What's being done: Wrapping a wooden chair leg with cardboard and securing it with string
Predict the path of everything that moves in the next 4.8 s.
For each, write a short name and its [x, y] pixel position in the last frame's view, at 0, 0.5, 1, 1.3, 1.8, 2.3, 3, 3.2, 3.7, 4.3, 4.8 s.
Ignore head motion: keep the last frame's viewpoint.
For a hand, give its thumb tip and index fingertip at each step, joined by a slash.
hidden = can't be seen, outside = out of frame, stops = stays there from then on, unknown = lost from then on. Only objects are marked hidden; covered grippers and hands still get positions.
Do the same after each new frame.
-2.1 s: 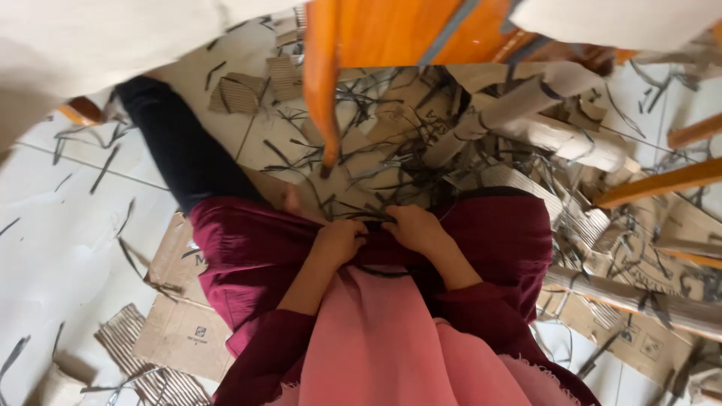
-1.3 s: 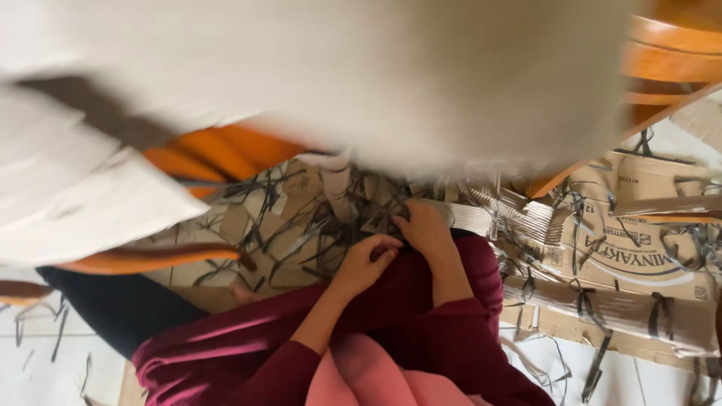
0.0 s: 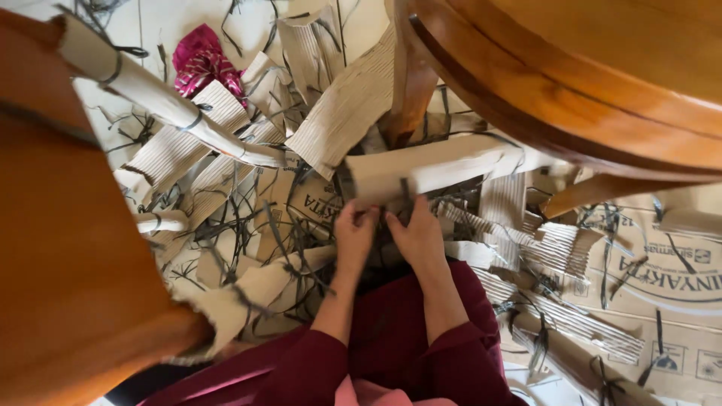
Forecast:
curled corrugated cardboard strip: [440, 166] [470, 196] [463, 178] [447, 179] [414, 303] outside [147, 395] outside outside outside outside
left hand: [378, 208]/[374, 203] [394, 252]/[398, 242] [384, 206]/[377, 204] [386, 216]/[392, 201] [383, 330]/[388, 293] outside [235, 341]/[229, 328] [237, 355]/[200, 331] [297, 339]/[283, 309] outside outside
right hand: [390, 213]/[412, 199] [435, 219]/[441, 207] [421, 210]/[426, 187] [396, 215]/[419, 178] [392, 303]/[425, 283] outside [170, 387]/[213, 371] outside outside outside [178, 374]/[175, 353]

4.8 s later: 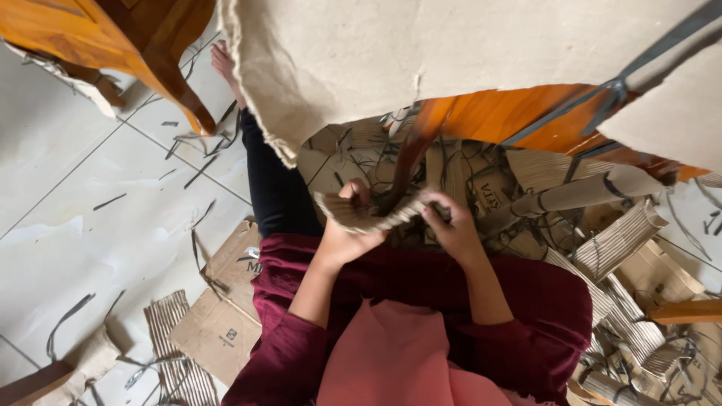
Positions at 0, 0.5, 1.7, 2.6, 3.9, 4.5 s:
curled corrugated cardboard strip: [376, 217] [405, 205] [395, 171] [395, 171] [395, 171] [277, 125]
black plastic string: hidden hidden [438, 199] [449, 199] [415, 246] [413, 249]
left hand: [389, 220]/[367, 203] [403, 216]/[389, 190] [433, 213]/[431, 200] [410, 172]/[391, 145] [360, 214]/[346, 191] [364, 208]/[338, 179]
right hand: [420, 210]/[422, 196] [396, 233]/[406, 227] [456, 220]/[442, 223] [459, 209]/[452, 205] [408, 239]/[401, 240] [404, 243]/[400, 242]

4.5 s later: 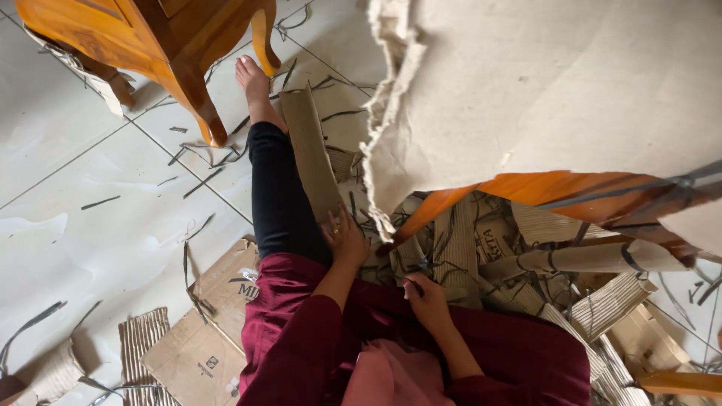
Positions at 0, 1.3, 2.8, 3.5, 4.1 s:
curled corrugated cardboard strip: [311, 156] [547, 285] [522, 242] [481, 260] [493, 259]
black plastic string: [415, 289] [447, 249] hidden hidden [399, 219]
left hand: [368, 240]/[345, 207] [468, 223]/[432, 172] [457, 208]/[439, 189] [429, 229]/[444, 172] [425, 208]/[431, 202]
right hand: [406, 282]/[403, 280] [433, 236]/[432, 232] [474, 196]/[474, 186] [424, 201]/[436, 197] [419, 205]/[438, 201]

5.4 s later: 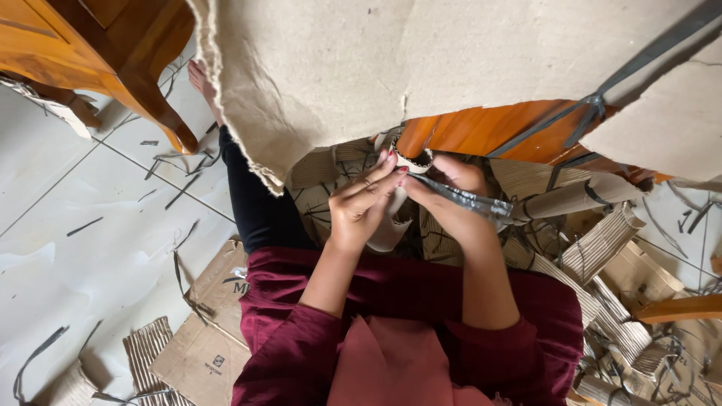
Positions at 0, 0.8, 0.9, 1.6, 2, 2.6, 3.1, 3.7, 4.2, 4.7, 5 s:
curled corrugated cardboard strip: [395, 203] [409, 174] [409, 177] [409, 173] [409, 172] [411, 177] [415, 173] [419, 175] [423, 177] [422, 176] [406, 176]
black plastic string: [451, 194] [445, 200] [452, 197] [465, 228] [446, 222] [419, 224] [436, 228] [420, 251] [427, 238] [443, 235] [417, 234]
left hand: [397, 179]/[407, 176] [406, 188]/[412, 184] [407, 191]/[415, 188] [450, 215]/[463, 196] [439, 202]/[448, 202] [418, 191]/[435, 190] [414, 189]/[437, 186] [446, 206]/[454, 203] [433, 195]/[442, 203] [441, 204]/[443, 188] [405, 176]/[366, 138]
right hand: [390, 174]/[406, 159] [478, 204]/[473, 208] [489, 203]/[480, 215] [478, 250]/[472, 232] [451, 244]/[445, 232] [436, 231]/[437, 204] [452, 200]/[440, 198] [436, 220]/[428, 226] [422, 258]/[418, 243] [438, 194]/[428, 187] [413, 183]/[417, 176]

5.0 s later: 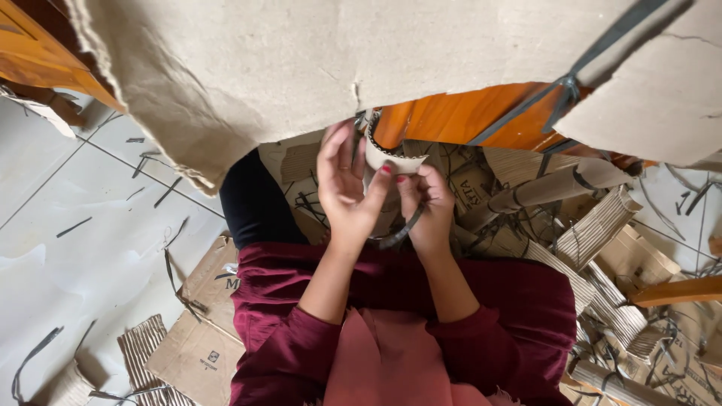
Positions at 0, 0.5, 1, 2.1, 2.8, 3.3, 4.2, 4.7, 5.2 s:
curled corrugated cardboard strip: [391, 169] [385, 163] [386, 163] [380, 186] [378, 182] [384, 163] [382, 196] [380, 197] [386, 160]
black plastic string: [406, 228] [430, 216] [454, 189] hidden [328, 165] [351, 162] [370, 141] [371, 143] [411, 166]
left hand: [389, 169]/[346, 131] [409, 163]/[386, 130] [405, 162]/[386, 132] [381, 180]/[385, 140] [342, 169]/[362, 176] [389, 185]/[395, 195] [371, 157]/[370, 131] [375, 162]/[371, 133] [409, 190]/[353, 138]
right hand: [401, 175]/[404, 168] [411, 175]/[417, 171] [463, 188]/[453, 173] [392, 160]/[401, 134] [396, 156]/[404, 130] [398, 161]/[395, 146] [396, 154]/[409, 147] [396, 181]/[390, 151] [422, 200]/[416, 168]

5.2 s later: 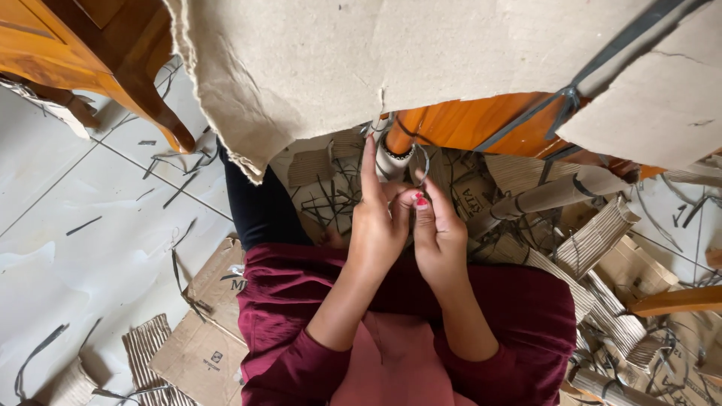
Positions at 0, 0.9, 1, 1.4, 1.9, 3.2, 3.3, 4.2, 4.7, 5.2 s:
black plastic string: [417, 169] [459, 201] [432, 196] [434, 222] [434, 222] [427, 214] [424, 199] [440, 195] [383, 192] [411, 191]
left hand: [416, 192]/[363, 141] [417, 183]/[427, 185] [418, 181]/[427, 184] [418, 184]/[424, 193] [423, 197]/[436, 207] [393, 178]/[398, 171] [394, 178]/[396, 177] [397, 190]/[402, 189] [393, 190]/[399, 190] [389, 181]/[392, 183]
right hand: [428, 203]/[422, 171] [451, 204]/[451, 173] [455, 211]/[455, 185] [420, 194]/[425, 179] [406, 183]/[404, 181] [412, 174]/[412, 181] [414, 174]/[411, 183] [419, 177]/[417, 178] [407, 179]/[401, 177] [404, 185]/[406, 184]

